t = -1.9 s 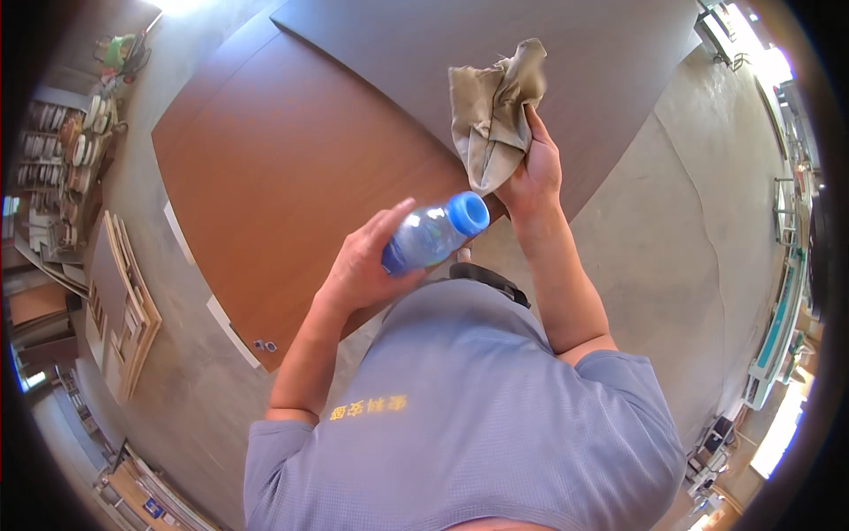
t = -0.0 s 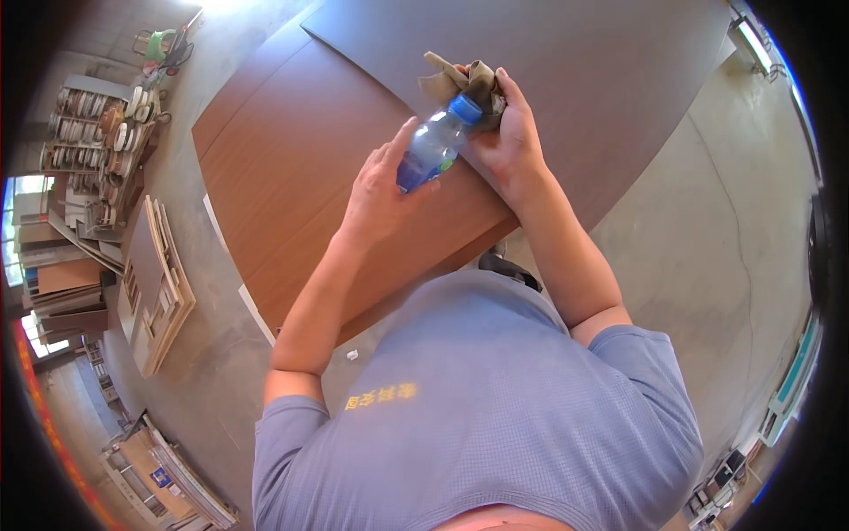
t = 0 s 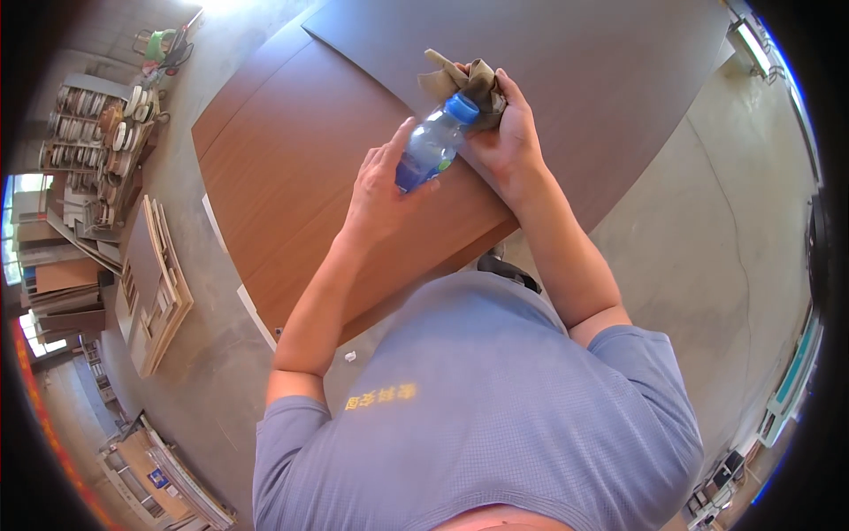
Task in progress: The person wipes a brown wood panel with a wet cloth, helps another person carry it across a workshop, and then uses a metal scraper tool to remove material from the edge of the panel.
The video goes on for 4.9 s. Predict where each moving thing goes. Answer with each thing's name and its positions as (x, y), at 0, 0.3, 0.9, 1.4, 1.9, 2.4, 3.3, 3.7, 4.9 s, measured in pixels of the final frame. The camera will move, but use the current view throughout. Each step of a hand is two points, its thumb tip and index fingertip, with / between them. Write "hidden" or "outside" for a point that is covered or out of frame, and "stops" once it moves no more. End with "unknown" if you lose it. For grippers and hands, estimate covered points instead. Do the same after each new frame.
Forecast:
clear plastic bottle with blue label: (434, 143) (367, 147) (254, 209) (252, 211) (250, 206) (251, 204) (251, 205) (269, 221) (276, 229)
beige cloth rag: (467, 85) (461, 89) (496, 152) (549, 202) (551, 214) (533, 192) (556, 209) (377, 73) (311, 34)
left hand: (433, 183)/(413, 122) (393, 171)/(362, 136) (287, 205)/(255, 199) (287, 202)/(265, 197) (285, 200)/(261, 196) (285, 198)/(265, 193) (288, 202)/(270, 196) (298, 210)/(271, 201) (306, 212)/(277, 200)
right hand: (500, 72)/(464, 65) (499, 70)/(478, 57) (482, 189)/(481, 134) (533, 241)/(543, 186) (530, 237)/(536, 189) (514, 224)/(524, 181) (537, 247)/(546, 197) (374, 105)/(369, 61) (307, 55)/(306, 27)

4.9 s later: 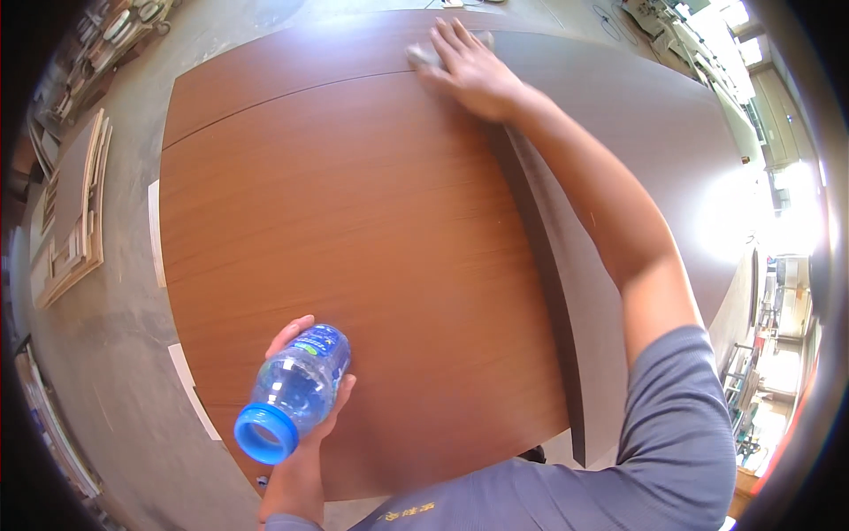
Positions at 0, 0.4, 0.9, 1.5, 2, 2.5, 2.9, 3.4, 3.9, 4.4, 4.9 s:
clear plastic bottle with blue label: (297, 388) (299, 388) (296, 393) (288, 389) (282, 381) (275, 343) (272, 336) (269, 328) (266, 329) (246, 323) (240, 315)
beige cloth rag: (447, 52) (448, 63) (543, 61) (490, 36) (504, 31) (578, 134) (572, 251) (566, 222) (642, 167) (681, 220) (571, 347)
left hand: (356, 375)/(301, 328) (358, 381)/(302, 333) (356, 383)/(295, 337) (348, 377)/(284, 337) (342, 378)/(287, 337) (334, 352)/(289, 314) (329, 345)/(293, 314) (327, 345)/(302, 322) (324, 341)/(300, 320) (301, 337)/(269, 306) (297, 329)/(265, 303)
right hand: (426, 79)/(441, 34) (420, 100)/(435, 46) (538, 74)/(537, 52) (471, 50)/(480, 28) (495, 40)/(497, 22) (551, 190)/(554, 134) (554, 294)/(562, 235) (542, 250)/(550, 199) (628, 174)/(635, 147) (664, 221)/(670, 217) (547, 386)/(569, 339)

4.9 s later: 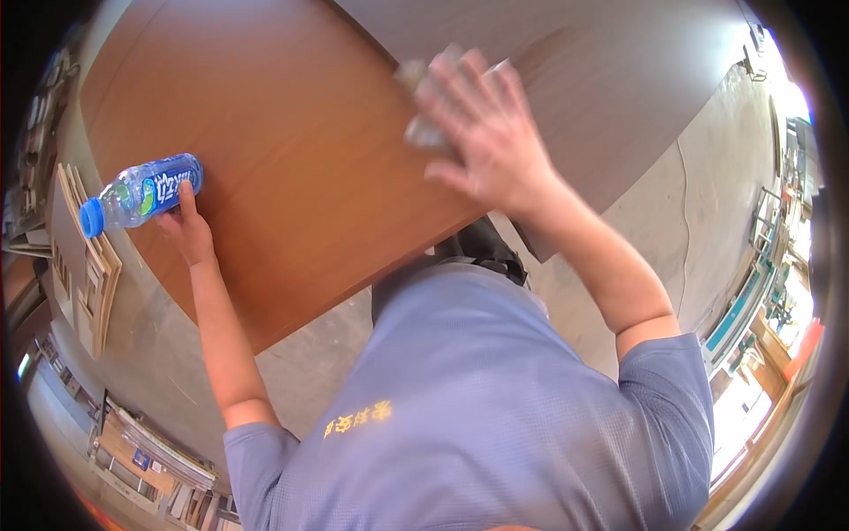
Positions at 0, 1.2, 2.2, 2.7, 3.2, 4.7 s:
clear plastic bottle with blue label: (143, 192) (142, 169) (144, 160) (158, 127) hidden hidden
beige cloth rag: (444, 97) (573, 192) (575, 284) (540, 188) (494, 203) (644, 113)
left hand: (182, 181)/(164, 177) (180, 165)/(164, 155) (183, 159)/(163, 147) (238, 124)/(209, 99) (463, 46)/(419, 8) (485, 60)/(444, 15)
right hand: (438, 155)/(430, 86) (562, 226)/(574, 201) (573, 301)/(582, 303) (537, 228)/(534, 224) (520, 230)/(523, 233) (647, 104)/(642, 115)

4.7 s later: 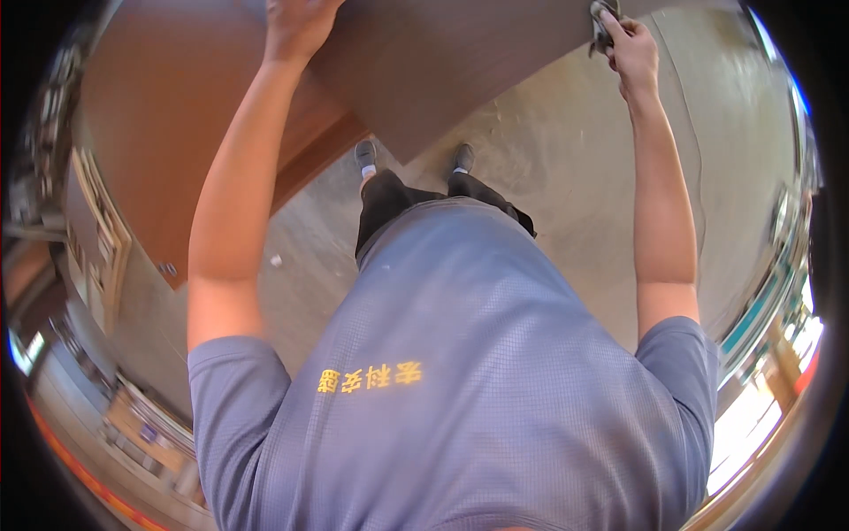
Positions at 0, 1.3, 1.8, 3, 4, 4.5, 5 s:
clear plastic bottle with blue label: hidden outside outside (466, 75) (492, 89) outside outside
beige cloth rag: (605, 25) (473, 131) (492, 112) (571, 153) (518, 97) (650, 48) (507, 127)
left hand: outside outside outside (413, 117)/(486, 10) (441, 116)/(489, 38) (507, 48)/outside unknown
right hand: (605, 14)/(606, 29) (492, 115)/(480, 133) (493, 110)/(493, 129) (612, 164)/(593, 123) (562, 118)/(545, 75) (698, 64)/(684, 14) (484, 130)/(499, 126)

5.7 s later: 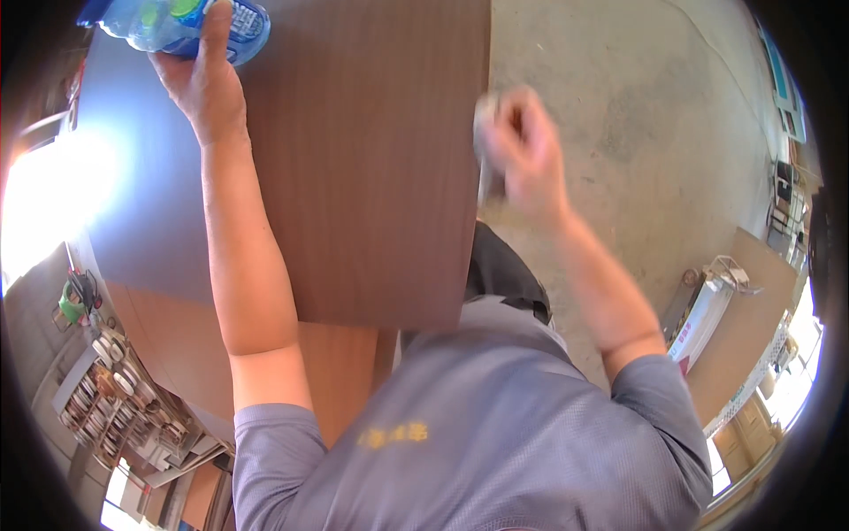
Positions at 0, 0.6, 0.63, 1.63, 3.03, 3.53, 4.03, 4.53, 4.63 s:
clear plastic bottle with blue label: (179, 23) (194, 17) (192, 20) (182, 23) (184, 38) (184, 42) (168, 17) (166, 18) (177, 18)
beige cloth rag: (490, 143) (505, 38) (500, 43) (478, 87) (473, 245) (484, 206) (493, 51) outside outside
left hand: (221, 6)/(166, 10) outside outside (211, 7)/(157, 11) outside outside/(150, 5) (214, 10)/(154, 19) (211, 9)/(162, 9) (224, 5)/(173, 5)
right hand: (484, 113)/(502, 123) (496, 72)/(504, 95) (502, 56)/(509, 78) (485, 63)/(490, 92) (467, 234)/(478, 247) (478, 198)/(487, 211) (495, 40)/(494, 50) outside outside

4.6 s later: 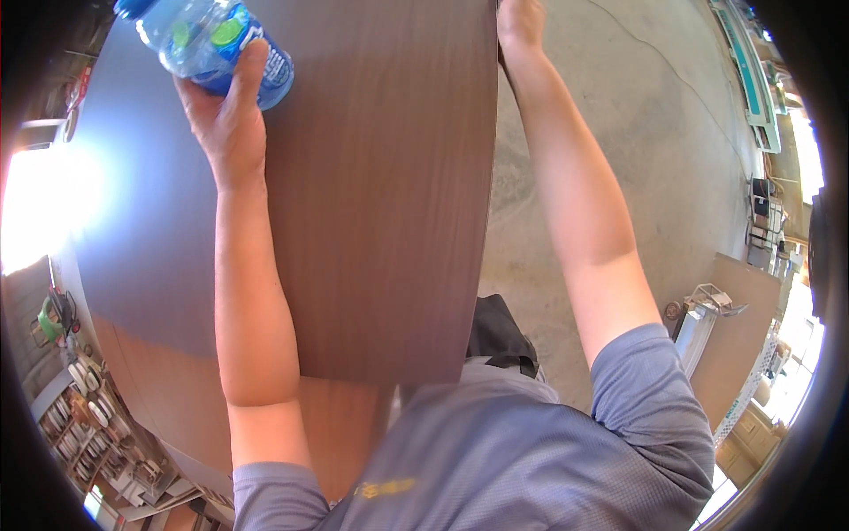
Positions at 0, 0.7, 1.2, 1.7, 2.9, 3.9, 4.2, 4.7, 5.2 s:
clear plastic bottle with blue label: (212, 45) (228, 36) (231, 66) stops
beige cloth rag: (500, 46) (474, 352) (335, 246) (359, 248) stops
flat slotted metal scraper blade: hidden hidden hidden (339, 518) (555, 336) (607, 143) outside outside hidden
left hand: (258, 43)/(199, 29) (296, 37)/(231, 21) (268, 244)/(200, 221) (344, 495)/(335, 498) (440, 426)/(435, 407) (525, 220)/(484, 165) (535, 82)/(485, 26) outside outside
right hand: outside (473, 362)/(475, 368) (396, 216)/(405, 121) (480, 150)/(466, 141) (572, 377)/(560, 386) (640, 129)/(613, 106) outside unknown

